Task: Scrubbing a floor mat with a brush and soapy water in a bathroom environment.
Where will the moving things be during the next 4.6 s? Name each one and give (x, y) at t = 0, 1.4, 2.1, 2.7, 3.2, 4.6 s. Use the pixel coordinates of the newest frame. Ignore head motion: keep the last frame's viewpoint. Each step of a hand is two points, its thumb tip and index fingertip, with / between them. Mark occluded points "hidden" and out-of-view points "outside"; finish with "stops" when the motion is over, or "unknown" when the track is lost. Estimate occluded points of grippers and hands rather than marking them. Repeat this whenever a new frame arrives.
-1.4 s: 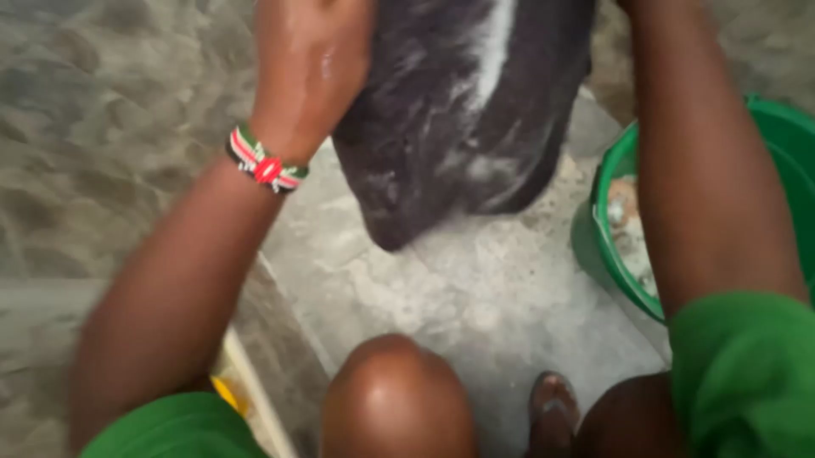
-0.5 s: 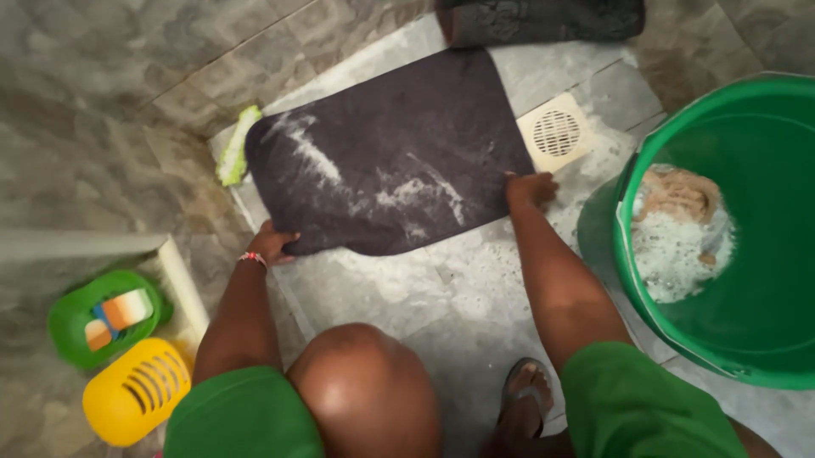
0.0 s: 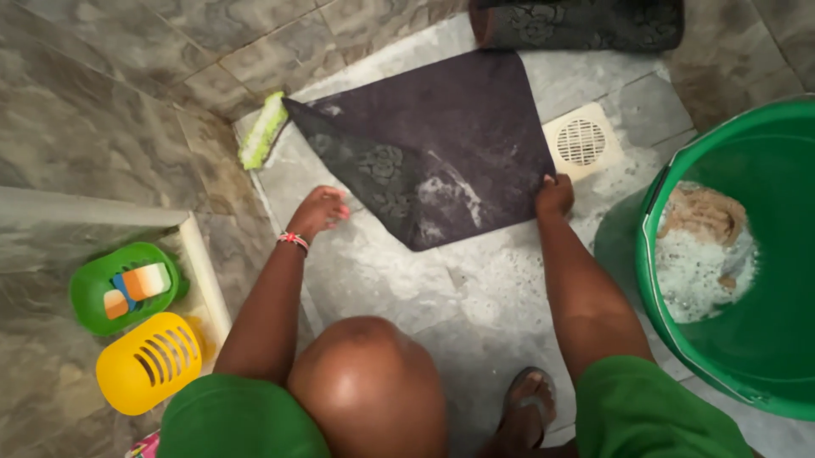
dark purple floor mat: (433, 146) (411, 175) (410, 187) (423, 182) (426, 175) (397, 144)
scrub brush with green bristles: (264, 130) (264, 130) (286, 140) (423, 167) (423, 167) (387, 139)
left hand: (343, 197)/(343, 188) (263, 177)/(262, 180) (288, 163)/(280, 116) (395, 153)/(379, 148) (342, 125)/(332, 123) (400, 144)/(399, 132)
right hand: (548, 176)/(553, 179) (371, 279)/(382, 266) (488, 198)/(498, 174) (485, 183)/(511, 152) (450, 176)/(477, 137) (434, 182)/(464, 142)

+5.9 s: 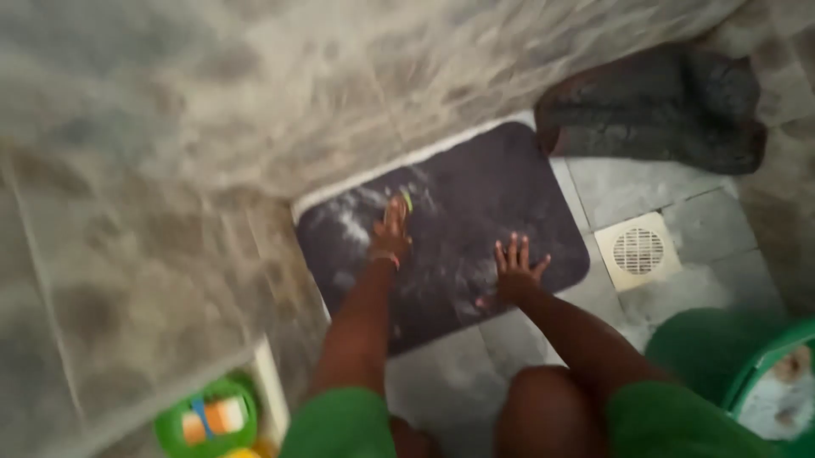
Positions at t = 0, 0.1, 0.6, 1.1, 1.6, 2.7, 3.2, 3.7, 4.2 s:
scrub brush with green bristles: (397, 214) (389, 200) (379, 199) (367, 204) (347, 227) (418, 231) (499, 218) (477, 199) (484, 153)
left hand: (399, 207)/(397, 175) (401, 221)/(387, 186) (393, 224)/(379, 187) (394, 233)/(374, 199) (390, 245)/(388, 228) (424, 247)/(413, 244) (477, 224)/(466, 206) (465, 215)/(450, 191) (483, 188)/(478, 162)
right hand: (469, 289)/(497, 231) (470, 294)/(495, 235) (472, 293)/(477, 233) (478, 244)/(494, 212) (492, 234)/(499, 210) (485, 237)/(496, 211) (495, 229)/(515, 206) (506, 230)/(511, 209) (493, 236)/(512, 212)

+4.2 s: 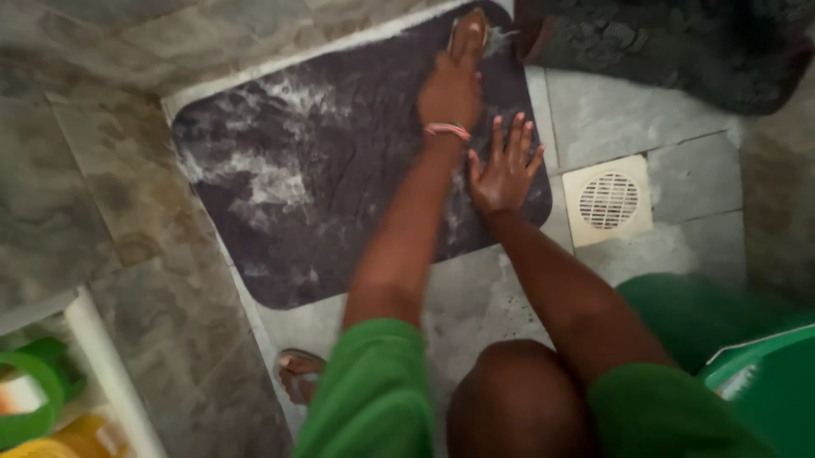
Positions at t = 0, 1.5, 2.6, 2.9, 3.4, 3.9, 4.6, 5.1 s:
scrub brush with green bristles: (467, 42) (368, 188) (358, 267) (418, 251) (391, 215) (399, 202) (300, 177) (254, 159)
left hand: (462, 84)/(455, 42) (378, 203)/(372, 191) (384, 274)/(369, 256) (356, 286)/(340, 281) (385, 234)/(380, 227) (386, 210)/(370, 202) (320, 200)/(322, 184) (292, 184)/(286, 184)
right hand: (473, 154)/(500, 119) (440, 153)/(468, 106) (407, 199)/(390, 173) (397, 204)/(392, 163) (417, 166)/(416, 140) (425, 167)/(411, 148) (405, 177)/(409, 144) (404, 180)/(411, 141)

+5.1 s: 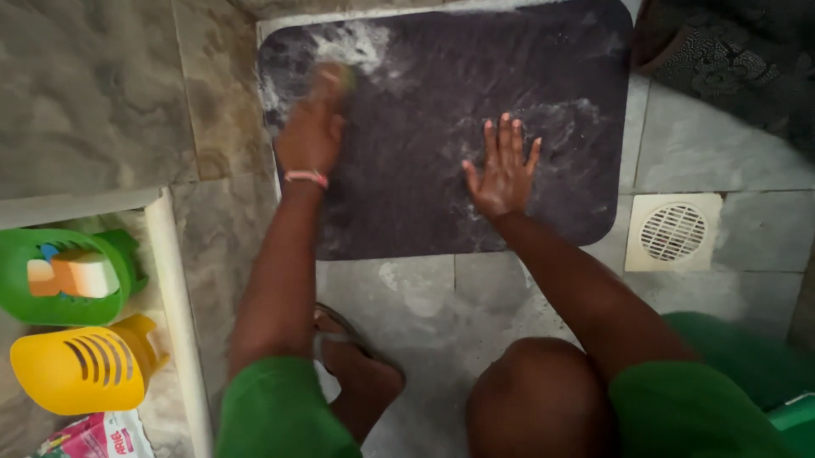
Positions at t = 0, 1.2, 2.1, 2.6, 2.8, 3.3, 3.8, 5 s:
scrub brush with green bristles: (329, 93) (444, 106) (357, 198) (316, 170) (305, 111) (312, 169) (314, 209) (321, 124)
left hand: (358, 130)/(351, 128) (426, 127)/(429, 96) (381, 216)/(350, 187) (339, 177)/(305, 146) (325, 123)/(289, 97) (337, 188)/(306, 163) (343, 224)/(308, 197) (343, 140)/(311, 113)
right hand: (471, 158)/(492, 120) (457, 176)/(467, 132) (358, 120)/(355, 85) (338, 112)/(336, 73) (341, 124)/(333, 82) (340, 121)/(335, 74) (331, 115)/(334, 67) (349, 93)/(350, 55)

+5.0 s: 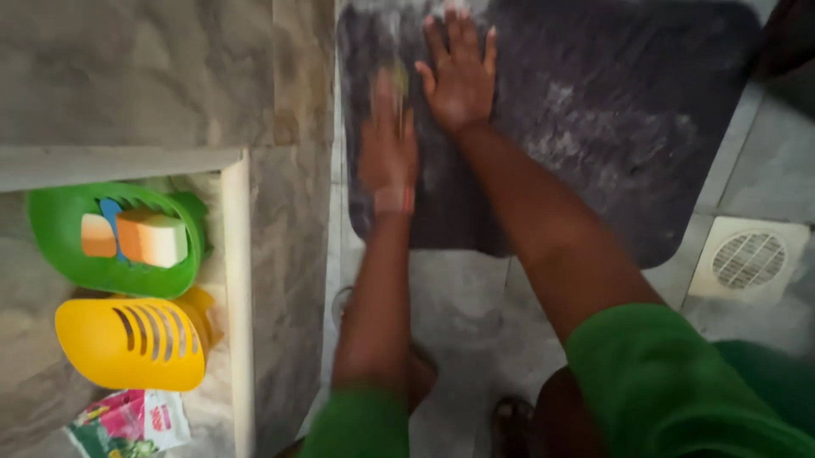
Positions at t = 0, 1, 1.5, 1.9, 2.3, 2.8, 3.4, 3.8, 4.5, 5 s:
scrub brush with green bristles: (390, 97) (358, 204) (569, 179) (565, 174) (697, 234) (718, 253) (637, 287) (699, 272) (713, 256) (694, 206)
left hand: (410, 117)/(380, 83) (387, 204)/(348, 184) (552, 218)/(592, 188) (555, 194)/(583, 152) (676, 252)/(708, 218) (698, 269)/(734, 241) (632, 296)/(674, 276) (671, 292)/(712, 271) (686, 278)/(727, 253) (677, 232)/(700, 196)
right hand: (420, 63)/(429, 19) (629, 216)/(677, 190) (652, 227)/(704, 201) (602, 267)/(652, 254) (606, 277)/(693, 277) (607, 279)/(700, 276) (618, 285)/(696, 278) (626, 282)/(711, 283) (619, 291)/(711, 280) (661, 232)/(694, 215)

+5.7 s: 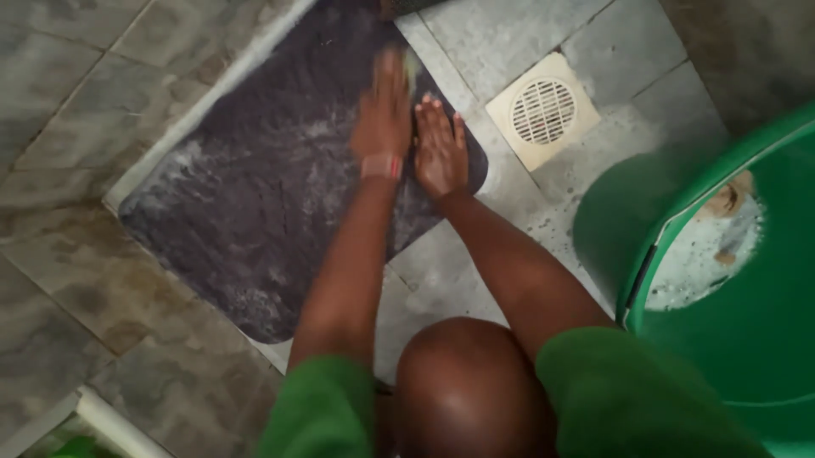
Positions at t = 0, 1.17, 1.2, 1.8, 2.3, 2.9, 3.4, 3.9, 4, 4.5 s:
scrub brush with green bristles: (393, 81) (366, 247) (364, 242) (370, 82) (360, 62) (340, 156) (334, 183) (305, 78) (308, 95) (294, 125)
left hand: (411, 100)/(391, 57) (383, 251)/(354, 227) (383, 250)/(352, 226) (385, 104)/(359, 70) (379, 85)/(352, 48) (362, 169)/(331, 141) (357, 187)/(326, 161) (329, 90)/(296, 77) (333, 116)/(304, 101) (315, 139)/(283, 113)
right hand: (417, 136)/(419, 102) (400, 145)/(415, 117) (400, 141)/(415, 114) (399, 137)/(400, 100) (393, 138)/(392, 96) (371, 107)/(364, 68) (351, 117)/(350, 66) (357, 148)/(338, 108) (354, 147)/(336, 108) (348, 165)/(333, 124)

